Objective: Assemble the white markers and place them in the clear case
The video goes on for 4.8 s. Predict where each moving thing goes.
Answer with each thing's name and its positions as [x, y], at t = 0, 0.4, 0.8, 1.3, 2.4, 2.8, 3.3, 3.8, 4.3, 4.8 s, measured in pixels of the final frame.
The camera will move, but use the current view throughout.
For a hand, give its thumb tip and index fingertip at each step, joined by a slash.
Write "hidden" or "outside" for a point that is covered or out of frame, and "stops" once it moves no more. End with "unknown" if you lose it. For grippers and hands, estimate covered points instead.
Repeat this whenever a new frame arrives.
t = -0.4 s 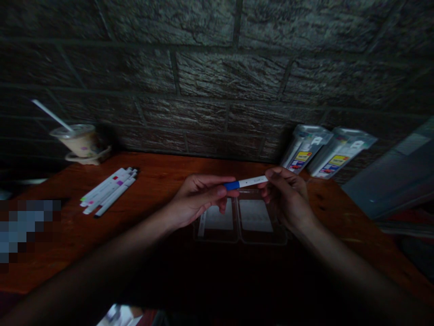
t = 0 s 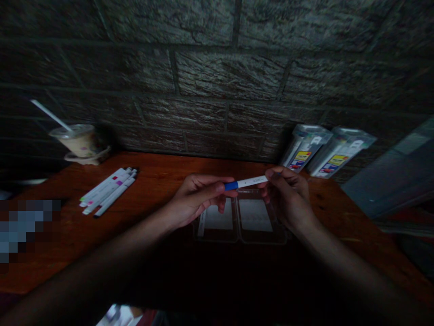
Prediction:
left hand: [228, 187]/[235, 180] [228, 185]/[233, 180] [231, 190]/[235, 178] [230, 192]/[235, 178] [228, 182]/[232, 180] [230, 189]/[232, 180] [229, 185]/[229, 183] [229, 185]/[227, 186] [228, 183]/[224, 187] [232, 192]/[230, 187]
right hand: [265, 171]/[266, 177] [265, 170]/[265, 176] [267, 170]/[267, 176] [267, 169]/[267, 176] [264, 171]/[264, 176] [263, 171]/[263, 177] [260, 173]/[262, 178] [259, 174]/[260, 180] [249, 184]/[250, 185] [248, 185]/[250, 187]

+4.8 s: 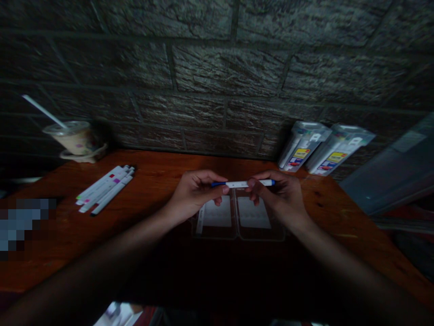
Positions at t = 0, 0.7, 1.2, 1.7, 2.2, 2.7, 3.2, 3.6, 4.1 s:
white marker with blue caps: [243, 184] [242, 194] [239, 190] [230, 180] [229, 177] stops
left hand: [231, 189]/[229, 184] [235, 198]/[238, 195] [230, 187]/[230, 187] [217, 170]/[219, 173] stops
right hand: [247, 182]/[248, 184] [234, 199]/[239, 198] [237, 194]/[239, 193] [245, 184]/[245, 183] [249, 182]/[243, 178] [247, 183]/[244, 179] [250, 181]/[245, 178] [244, 189]/[244, 180] [252, 178]/[246, 179]

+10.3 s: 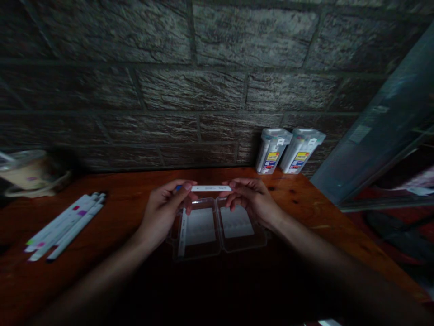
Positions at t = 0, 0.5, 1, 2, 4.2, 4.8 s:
white marker with blue caps: [210, 188] [207, 191] [207, 189] [195, 178] hidden [201, 186]
left hand: [194, 185]/[197, 184] [194, 183]/[196, 184] [193, 183]/[195, 184] [185, 172]/[187, 177] [185, 178]/[187, 183] [189, 180]/[190, 183]
right hand: [229, 184]/[223, 185] [221, 200]/[219, 191] [226, 188]/[221, 188] [234, 172]/[237, 179] [105, 178]/[124, 195] [219, 185]/[213, 181]

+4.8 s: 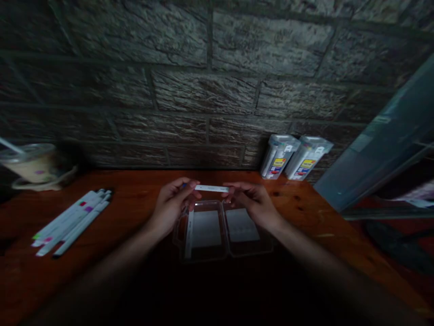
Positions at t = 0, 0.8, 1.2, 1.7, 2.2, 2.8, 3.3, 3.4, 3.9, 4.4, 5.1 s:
right hand: [229, 188]/[222, 184] [235, 186]/[230, 187] [230, 192]/[227, 187] [233, 187]/[231, 189] [228, 198]/[226, 190] [231, 190]/[228, 192] [226, 201]/[227, 192] [226, 201]/[227, 192] [227, 200]/[224, 192] [229, 193]/[228, 194] [233, 192]/[229, 190]

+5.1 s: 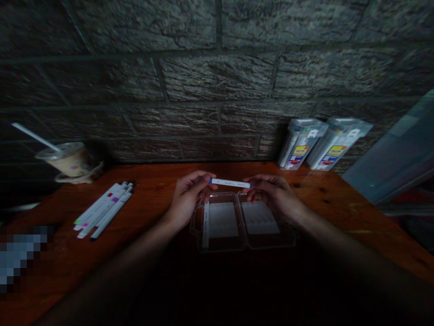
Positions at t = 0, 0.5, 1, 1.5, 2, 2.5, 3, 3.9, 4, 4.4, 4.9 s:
right hand: [250, 183]/[245, 182] [248, 184]/[244, 183] [249, 184]/[245, 182] [250, 185]/[246, 183] [250, 185]/[246, 183] [250, 185]/[245, 182] [248, 182]/[248, 187] [245, 190]/[242, 182] [245, 189]/[243, 183] [247, 186]/[244, 186] [244, 193]/[243, 187]

